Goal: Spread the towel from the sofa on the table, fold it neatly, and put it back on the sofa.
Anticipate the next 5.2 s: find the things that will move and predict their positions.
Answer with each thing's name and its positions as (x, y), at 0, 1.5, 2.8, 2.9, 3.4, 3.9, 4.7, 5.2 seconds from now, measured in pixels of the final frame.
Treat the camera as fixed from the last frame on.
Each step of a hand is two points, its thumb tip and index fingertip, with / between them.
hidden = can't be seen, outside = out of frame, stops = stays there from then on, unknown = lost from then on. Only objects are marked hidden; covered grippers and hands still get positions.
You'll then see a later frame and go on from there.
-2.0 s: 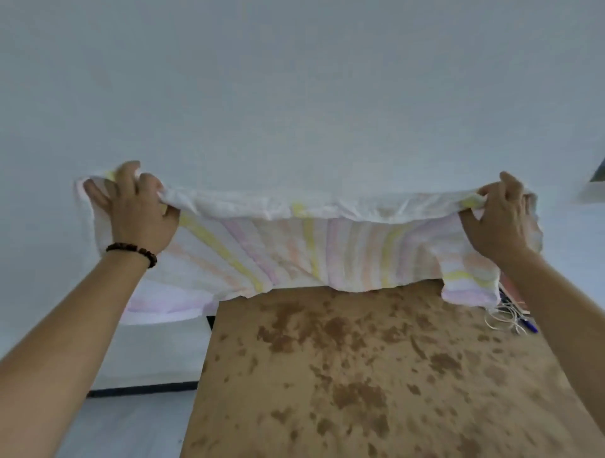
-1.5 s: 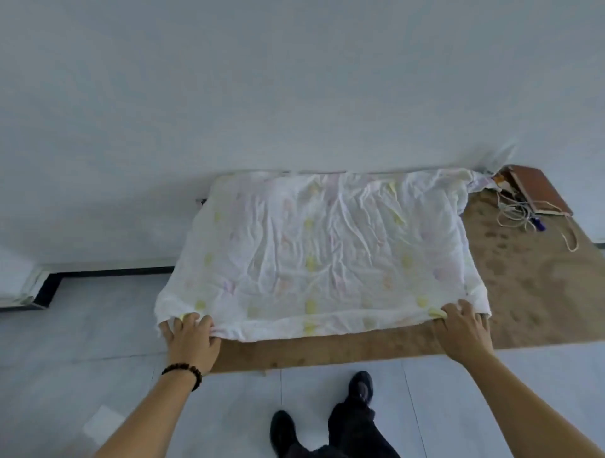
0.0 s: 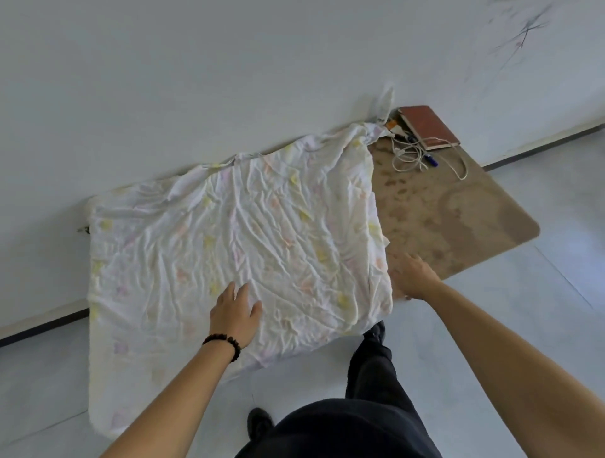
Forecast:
white towel with pastel stripes and dots: (236, 264) (378, 228) (355, 200) (352, 207) (371, 199) (433, 173) (437, 183) (424, 189)
left hand: (258, 300)/(245, 284) (481, 222)/(474, 235) (443, 252)/(443, 253) (444, 250)/(442, 253) (473, 252)/(468, 257) (526, 265)/(513, 252) (545, 269)/(522, 261) (519, 281)/(520, 278)
right hand: (393, 271)/(390, 257) (444, 179)/(433, 189) (396, 136)/(398, 144) (383, 148)/(385, 153) (392, 115)/(387, 120) (449, 94)/(436, 102) (448, 99)/(441, 105) (427, 98)/(420, 99)

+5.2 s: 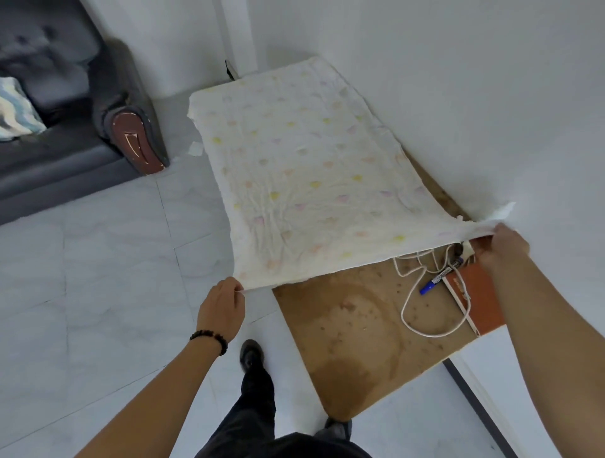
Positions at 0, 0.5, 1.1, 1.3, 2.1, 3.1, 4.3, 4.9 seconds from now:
white towel with pastel stripes and dots: (307, 179) (257, 136) (273, 124) (274, 120) (279, 119) (274, 137) (267, 163) (306, 193)
left hand: (234, 292)/(238, 296) (170, 172)/(177, 170) (187, 131)/(193, 131) (197, 119)/(201, 119) (216, 133)/(210, 125) (227, 204)/(242, 224) (203, 253)/(192, 259) (234, 310)/(222, 314)
right hand: (494, 228)/(490, 223) (423, 134)/(430, 134) (385, 88)/(387, 85) (373, 84)/(374, 81) (302, 117)/(317, 108) (364, 168)/(362, 182) (421, 184)/(424, 183) (461, 223)/(464, 221)

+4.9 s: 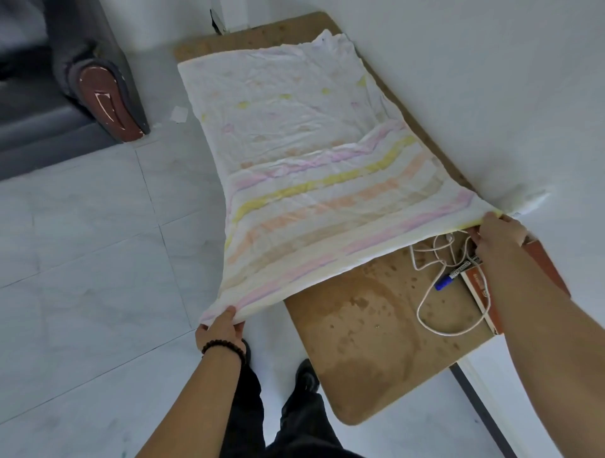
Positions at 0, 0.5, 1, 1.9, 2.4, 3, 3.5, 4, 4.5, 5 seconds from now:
white towel with pastel stripes and dots: (317, 175) (311, 159) (260, 103) (259, 75) (282, 119) (276, 84) (288, 81) (267, 81) (263, 79) (292, 100)
left hand: (235, 307)/(220, 310) (178, 288)/(179, 285) (113, 144)/(113, 149) (130, 58)/(136, 55) (148, 55)/(147, 81) (262, 69)/(269, 57) (260, 74)/(268, 62) (261, 67)/(269, 57) (249, 64)/(257, 56) (331, 56)/(341, 46)
right hand: (489, 214)/(491, 212) (470, 191)/(465, 191) (424, 80)/(431, 68) (346, 2)/outside (321, 29)/(330, 41) (316, 40)/(329, 36) (329, 42)/(346, 46) (257, 105)/(281, 114) (259, 100)/(283, 113) (351, 96)/(377, 104)

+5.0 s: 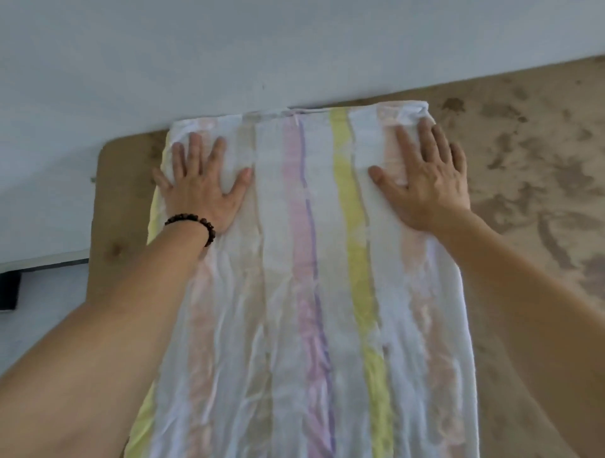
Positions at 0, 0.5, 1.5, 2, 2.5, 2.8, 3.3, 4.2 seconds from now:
white towel with pastel stripes and dots: (307, 283) (300, 335) outside outside outside outside outside outside
left hand: (246, 170)/(218, 142) (236, 219)/(214, 188) outside outside outside outside outside outside
right hand: (378, 169)/(405, 130) (403, 220)/(418, 185) outside outside outside outside outside outside

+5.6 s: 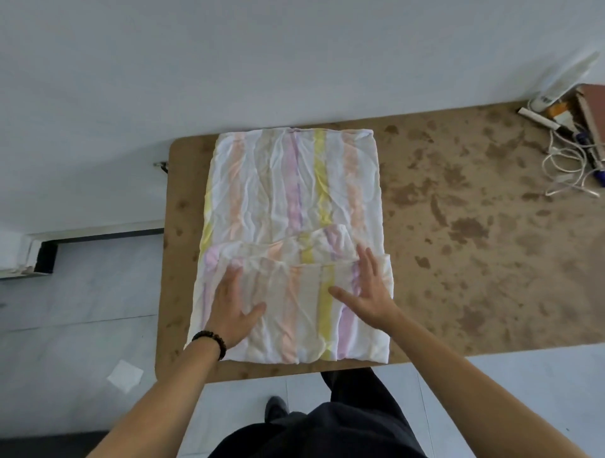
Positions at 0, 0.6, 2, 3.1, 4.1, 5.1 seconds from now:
white towel with pastel stripes and dots: (293, 246) (282, 271) (296, 233) (277, 321) (294, 312) (288, 327)
left hand: (265, 301)/(246, 270) (201, 362)/(234, 327) (247, 212)/(224, 188) (227, 361)/(219, 330) (351, 359)/(345, 365) (251, 401)/(246, 389)
right hand: (330, 287)/(358, 244) (364, 366)/(347, 325) (343, 203)/(351, 179) (345, 343)/(361, 307) (346, 288)/(342, 270) (277, 261)/(277, 262)

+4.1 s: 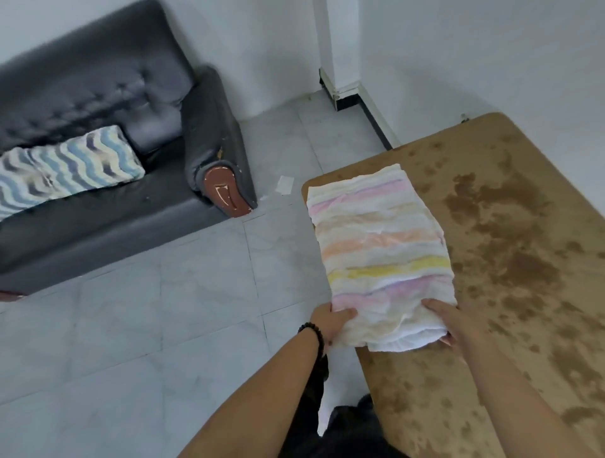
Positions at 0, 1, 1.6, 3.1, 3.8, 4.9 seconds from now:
white towel with pastel stripes and dots: (381, 257) (376, 240) (365, 227) (270, 237) outside outside
left hand: (360, 309)/(350, 312) (320, 226)/(324, 224) (330, 201)/(296, 205) (203, 201)/(196, 198) outside outside
right hand: (419, 302)/(435, 300) (430, 209)/(427, 215) (386, 202)/(425, 187) (286, 192)/(297, 173) outside outside

